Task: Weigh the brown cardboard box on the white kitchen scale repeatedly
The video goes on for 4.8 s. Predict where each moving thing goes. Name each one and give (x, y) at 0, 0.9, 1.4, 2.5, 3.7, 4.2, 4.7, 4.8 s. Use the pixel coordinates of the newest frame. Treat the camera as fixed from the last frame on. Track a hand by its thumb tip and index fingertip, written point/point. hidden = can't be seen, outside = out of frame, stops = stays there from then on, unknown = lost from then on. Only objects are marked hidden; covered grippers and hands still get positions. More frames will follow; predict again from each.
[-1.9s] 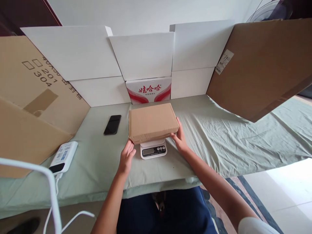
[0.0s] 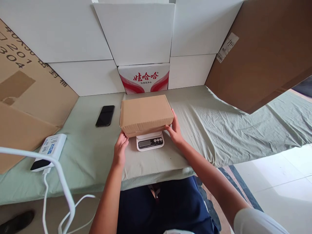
small brown cardboard box: (146, 115) (147, 115) (140, 92) (144, 100) (146, 116) stops
left hand: (128, 139)/(125, 127) (124, 141)/(118, 128) (121, 112)/(118, 101) (127, 111)/(126, 105) (122, 141)/(120, 130) (126, 143)/(122, 131) stops
right hand: (166, 126)/(170, 110) (168, 125)/(172, 109) (159, 104)/(165, 88) (160, 105)/(164, 95) (168, 128)/(171, 112) stops

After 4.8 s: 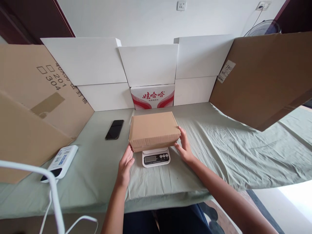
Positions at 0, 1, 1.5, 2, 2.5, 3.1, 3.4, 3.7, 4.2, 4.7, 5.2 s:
small brown cardboard box: (154, 131) (153, 120) (151, 114) (152, 116) (152, 116) (152, 116) (151, 116) (151, 116) (152, 116) (152, 114) (154, 116)
left hand: (133, 157)/(130, 144) (131, 146)/(127, 133) (136, 128)/(134, 120) (138, 129)/(135, 122) (136, 130)/(132, 121) (135, 129)/(131, 121) (138, 129)/(133, 120) (139, 128)/(135, 119) (139, 128)/(136, 118) (138, 127)/(135, 118) (140, 136)/(132, 125)
right hand: (175, 143)/(178, 127) (174, 134)/(178, 116) (164, 122)/(168, 111) (165, 122)/(167, 111) (166, 121)/(171, 110) (167, 120)/(171, 110) (166, 121)/(170, 110) (165, 121)/(170, 110) (164, 121)/(169, 110) (165, 122)/(171, 110) (169, 129)/(178, 115)

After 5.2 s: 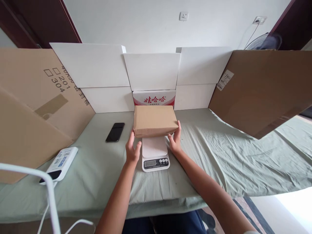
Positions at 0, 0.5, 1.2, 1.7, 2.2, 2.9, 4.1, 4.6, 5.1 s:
small brown cardboard box: (155, 121) (155, 135) (154, 136) (155, 136) (155, 137) (154, 136) (150, 120) stops
left hand: (141, 140)/(133, 129) (137, 161)/(130, 148) (137, 160)/(130, 146) (137, 160)/(129, 146) (134, 158)/(125, 145) (134, 158)/(128, 145) (137, 132)/(136, 126) (130, 132)/(124, 124) (132, 131)/(129, 124)
right hand: (169, 134)/(178, 121) (174, 148)/(181, 134) (176, 147)/(178, 134) (175, 147)/(178, 133) (179, 145)/(182, 132) (179, 144)/(180, 132) (164, 126)/(167, 117) (170, 125)/(175, 117) (171, 124)/(173, 117)

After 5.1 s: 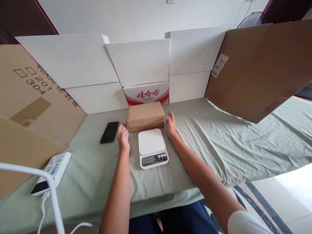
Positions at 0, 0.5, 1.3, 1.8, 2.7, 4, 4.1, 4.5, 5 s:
small brown cardboard box: (146, 117) (146, 117) (146, 117) (146, 114) (147, 130) (149, 131) (149, 131) (149, 131) (146, 106)
left hand: (126, 129)/(123, 122) (127, 127)/(125, 122) (129, 127)/(128, 122) (132, 129)/(129, 120) (130, 152)/(122, 140) (130, 155)/(125, 142) (130, 155)/(125, 142) (130, 155)/(125, 140) (132, 132)/(128, 119)
right hand: (167, 117)/(169, 110) (165, 118)/(165, 111) (163, 118)/(164, 111) (161, 122)/(162, 111) (168, 138)/(170, 124) (172, 138)/(173, 125) (172, 138)/(173, 125) (172, 138)/(173, 124) (167, 116)/(168, 104)

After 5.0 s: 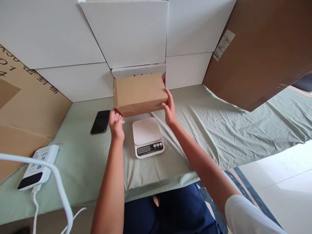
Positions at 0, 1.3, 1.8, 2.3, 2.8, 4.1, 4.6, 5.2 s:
small brown cardboard box: (140, 94) (141, 105) (141, 105) (140, 104) (142, 111) (145, 122) stops
right hand: (164, 105)/(165, 91) (160, 106)/(162, 97) (158, 107)/(161, 97) (156, 108)/(158, 97) (163, 125)/(169, 107) (168, 131)/(171, 116) (171, 129)/(175, 114) (170, 128)/(172, 114)

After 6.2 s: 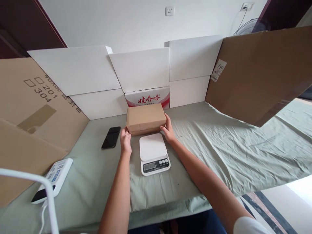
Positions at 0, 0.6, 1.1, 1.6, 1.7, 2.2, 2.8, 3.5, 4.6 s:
small brown cardboard box: (146, 119) (148, 123) (148, 123) (147, 123) (147, 123) (151, 127) (149, 139) stops
left hand: (131, 135)/(130, 126) (128, 135)/(124, 127) (128, 134)/(128, 127) (129, 133)/(131, 128) (128, 133)/(131, 128) (128, 150)/(127, 139) (128, 162)/(126, 152) stops
right hand: (161, 127)/(164, 115) (165, 124)/(169, 114) (169, 123)/(173, 115) (164, 124)/(164, 115) (164, 123)/(163, 115) (174, 136)/(175, 122) (174, 146)/(174, 131) (175, 145)/(174, 130) (176, 144)/(177, 130)

